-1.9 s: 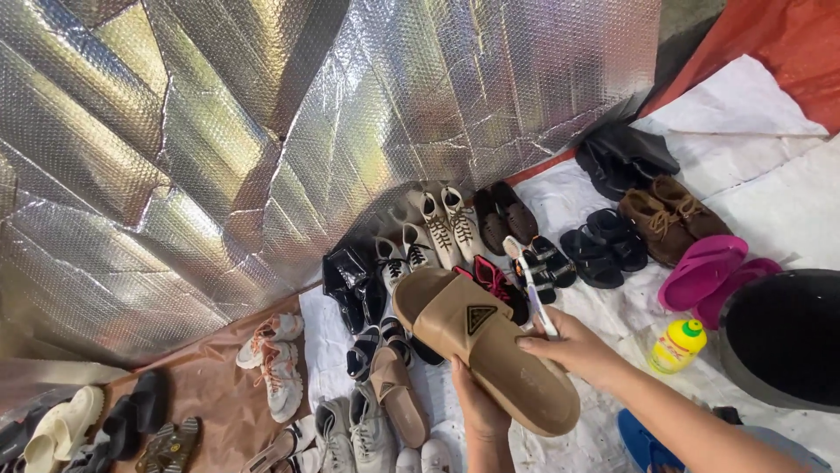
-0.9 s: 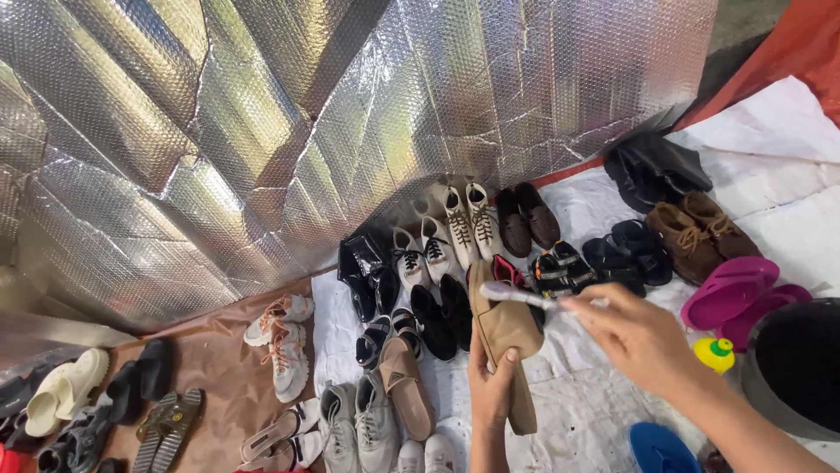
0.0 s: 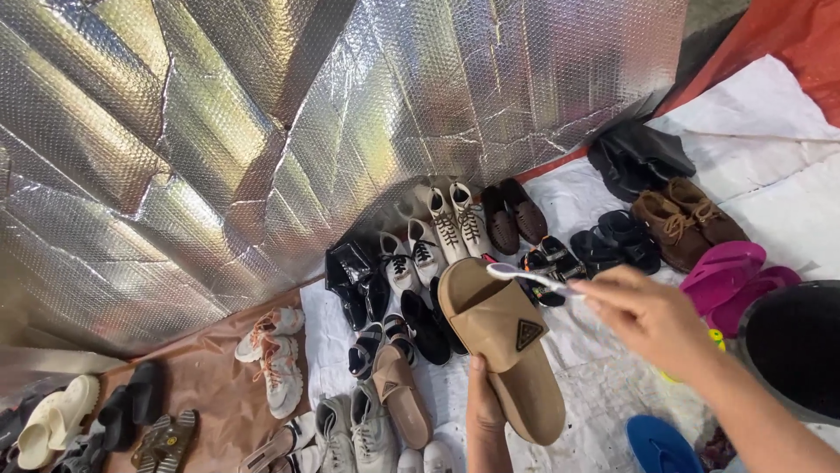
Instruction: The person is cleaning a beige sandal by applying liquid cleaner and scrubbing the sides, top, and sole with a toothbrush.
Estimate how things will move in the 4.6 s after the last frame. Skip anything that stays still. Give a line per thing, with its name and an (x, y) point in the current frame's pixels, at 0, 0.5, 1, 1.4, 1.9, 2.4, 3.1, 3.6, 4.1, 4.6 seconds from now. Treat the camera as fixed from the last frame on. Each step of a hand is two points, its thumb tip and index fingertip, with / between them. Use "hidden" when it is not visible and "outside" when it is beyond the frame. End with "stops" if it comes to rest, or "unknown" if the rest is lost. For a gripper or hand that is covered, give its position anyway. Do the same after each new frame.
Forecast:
beige slide sandal: (503, 348) (507, 363) (477, 356) (461, 352) (475, 352) (476, 346) (463, 342) (460, 340) (447, 337) (450, 339)
white and purple toothbrush: (545, 281) (536, 277) (550, 273) (536, 328) (508, 325) (508, 332) (496, 375) (505, 380) (504, 348) (496, 356)
left hand: (473, 359)/(498, 339) (470, 358)/(494, 341) (434, 357)/(466, 332) (422, 355)/(446, 320) (430, 356)/(457, 325) (435, 345)/(461, 317) (416, 339)/(443, 313) (418, 334)/(448, 304) (407, 340)/(428, 314) (411, 346)/(432, 319)
right hand: (595, 308)/(572, 284) (576, 291)/(554, 272) (590, 286)/(570, 269) (585, 340)/(553, 324) (525, 352)/(501, 324) (537, 359)/(512, 335) (553, 413)/(516, 383) (558, 409)/(528, 391) (559, 370)/(532, 346) (543, 366)/(517, 348)

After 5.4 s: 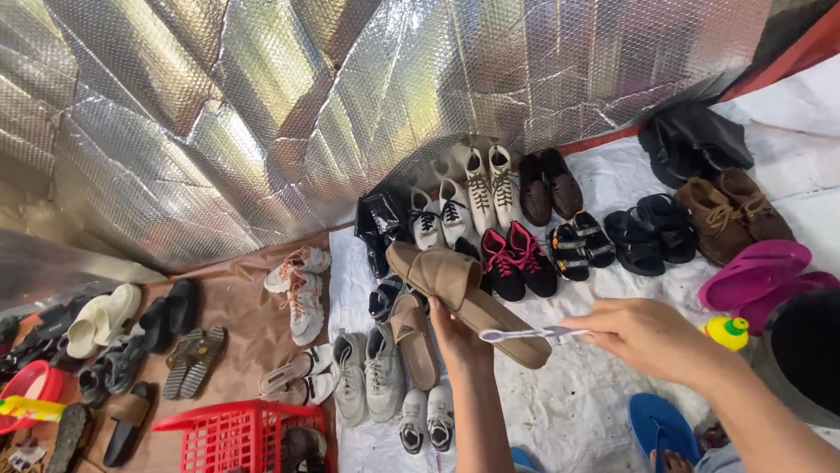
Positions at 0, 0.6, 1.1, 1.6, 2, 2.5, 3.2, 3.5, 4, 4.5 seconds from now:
beige slide sandal: (467, 304) (429, 309) (424, 312) (449, 319) (454, 314) (483, 290) (484, 276) (476, 274) (505, 289) (513, 305)
white and purple toothbrush: (541, 332) (514, 332) (533, 330) (541, 302) (564, 271) (586, 272) (549, 289) (534, 308) (544, 272) (552, 254)
left hand: (431, 306)/(454, 290) (396, 322)/(410, 291) (384, 326)/(396, 294) (401, 327)/(418, 294) (414, 317)/(435, 283) (439, 305)/(462, 281) (494, 307)/(485, 274) (482, 303)/(479, 273) (511, 330)/(502, 288) (521, 360)/(500, 303)
right hand: (597, 341)/(563, 323) (563, 339)/(534, 321) (583, 336)/(554, 318) (591, 317)/(565, 299) (555, 320)/(553, 314) (548, 337)/(565, 330) (547, 326)/(542, 316) (570, 332)/(557, 307) (573, 308)/(565, 286) (576, 290)/(571, 271)

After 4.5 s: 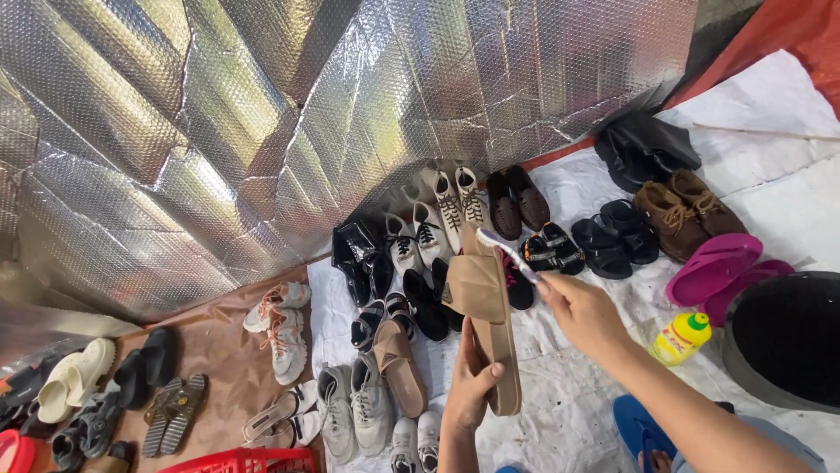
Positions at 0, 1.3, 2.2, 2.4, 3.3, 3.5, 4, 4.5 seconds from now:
beige slide sandal: (488, 315) (416, 322) (455, 308) (449, 309) (501, 316) (484, 314) (494, 314) (491, 317)
white and purple toothbrush: (518, 261) (501, 353) (535, 305) (527, 306) (534, 268) (520, 301) (533, 272) (511, 314)
left hand: (500, 370)/(476, 315) (395, 333)/(430, 305) (435, 333)/(469, 299) (424, 332)/(460, 297) (463, 334)/(494, 315) (447, 334)/(478, 312) (457, 334)/(487, 315) (453, 337)/(488, 326)
right hand: (545, 295)/(538, 276) (527, 360)/(516, 344) (523, 359)/(538, 335) (551, 329)/(554, 332) (569, 297)/(553, 265) (561, 330)/(535, 303) (576, 303)/(552, 276) (559, 343)/(527, 316)

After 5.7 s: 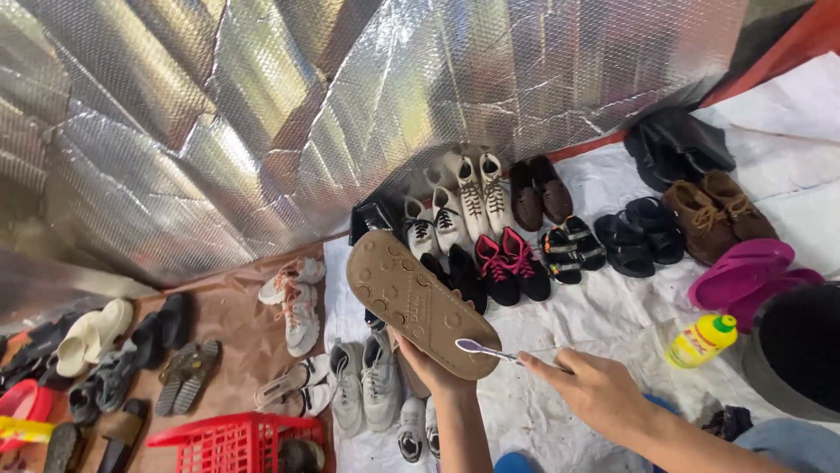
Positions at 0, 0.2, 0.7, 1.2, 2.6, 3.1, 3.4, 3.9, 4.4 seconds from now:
beige slide sandal: (423, 305) (414, 306) (413, 302) (406, 301) (379, 330) (396, 314) (409, 306) (471, 299) (506, 307)
white and purple toothbrush: (509, 356) (509, 364) (485, 356) (493, 334) (500, 329) (492, 351) (513, 298) (538, 272) (541, 257)
left hand: (407, 327)/(426, 295) (405, 326)/(423, 294) (424, 326)/(441, 294) (431, 327)/(448, 296) (427, 334)/(447, 305) (430, 327)/(450, 299) (434, 327)/(454, 299) (455, 329)/(478, 304) (479, 336)/(503, 311)
right hand: (560, 379)/(521, 356) (562, 386)/(523, 365) (529, 376)/(497, 354) (535, 364)/(511, 334) (538, 369)/(513, 336) (541, 378)/(510, 352) (553, 345)/(528, 313) (575, 318)/(556, 285) (571, 306)/(554, 268)

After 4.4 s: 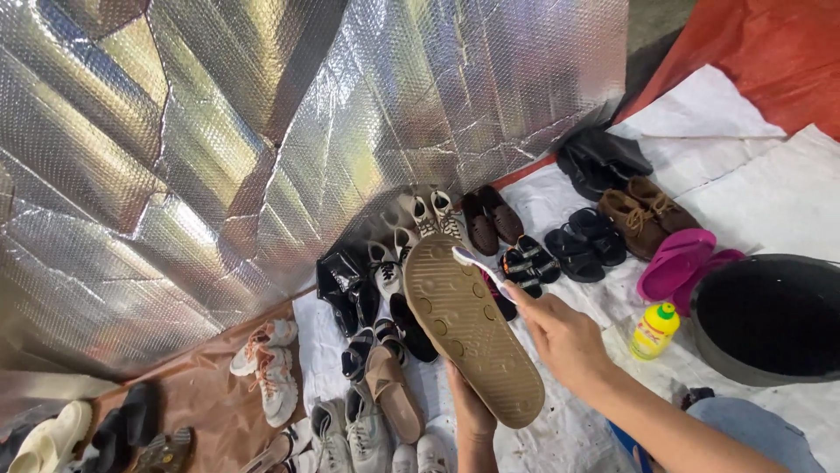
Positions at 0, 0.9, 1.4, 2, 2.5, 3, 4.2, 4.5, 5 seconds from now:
beige slide sandal: (472, 330) (455, 335) (413, 338) (464, 332) (444, 333) (433, 327) (462, 320) (460, 323) (468, 332)
white and purple toothbrush: (495, 277) (462, 294) (518, 408) (505, 350) (481, 341) (472, 327) (484, 326) (484, 319) (491, 307)
left hand: (451, 363)/(471, 335) (425, 372)/(446, 336) (412, 370)/(433, 335) (440, 368)/(462, 339) (425, 371)/(445, 339) (413, 367)/(430, 334) (433, 354)/(457, 328) (431, 354)/(458, 332) (436, 358)/(465, 335)
right hand: (529, 318)/(508, 286) (505, 330)/(478, 300) (579, 428)/(536, 403) (557, 384)/(527, 350) (526, 384)/(500, 347) (527, 358)/(491, 330) (533, 348)/(503, 327) (535, 341)/(504, 322) (542, 323)/(511, 306)

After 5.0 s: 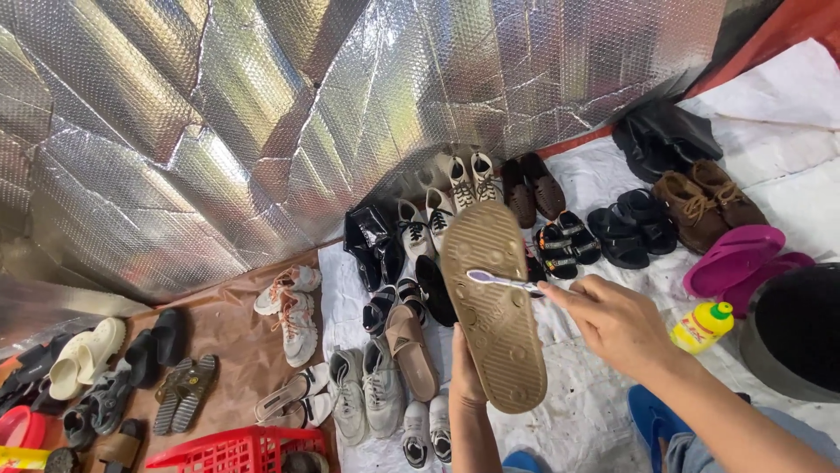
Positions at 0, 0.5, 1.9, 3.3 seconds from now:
beige slide sandal: (493, 306) (479, 308) (504, 303) (477, 297)
white and purple toothbrush: (522, 284) (538, 288) (500, 274) (500, 264)
left hand: (457, 327)/(490, 309) (445, 328)/(477, 307) (475, 332)/(504, 318) (477, 343)/(498, 330)
right hand: (576, 308)/(544, 286) (594, 314)/(557, 290) (540, 326)/(517, 287) (515, 319)/(512, 278)

